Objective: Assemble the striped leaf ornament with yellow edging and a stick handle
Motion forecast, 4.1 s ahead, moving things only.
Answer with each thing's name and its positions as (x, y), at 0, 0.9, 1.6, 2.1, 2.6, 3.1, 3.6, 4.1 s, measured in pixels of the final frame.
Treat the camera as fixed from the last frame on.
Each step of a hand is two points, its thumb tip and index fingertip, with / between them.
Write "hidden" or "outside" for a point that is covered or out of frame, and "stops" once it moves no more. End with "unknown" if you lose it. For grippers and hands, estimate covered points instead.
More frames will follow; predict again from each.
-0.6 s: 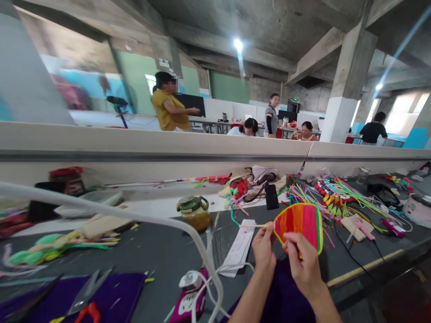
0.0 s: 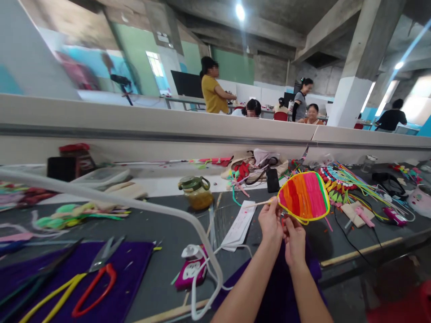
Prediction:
striped leaf ornament with yellow edging and stick handle: (303, 197) (304, 198) (308, 190) (301, 189) (296, 192) (292, 191) (291, 193) (285, 194)
left hand: (278, 198)/(276, 200) (283, 208)/(280, 207) (286, 210)/(282, 208) (284, 214)/(283, 210) (275, 220)/(278, 214) (285, 222)/(282, 223) (287, 224)/(287, 224) (287, 223)/(286, 224)

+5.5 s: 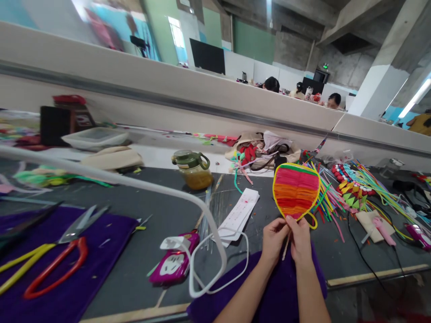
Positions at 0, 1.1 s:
right hand: (287, 217)/(289, 214) (300, 230)/(299, 231)

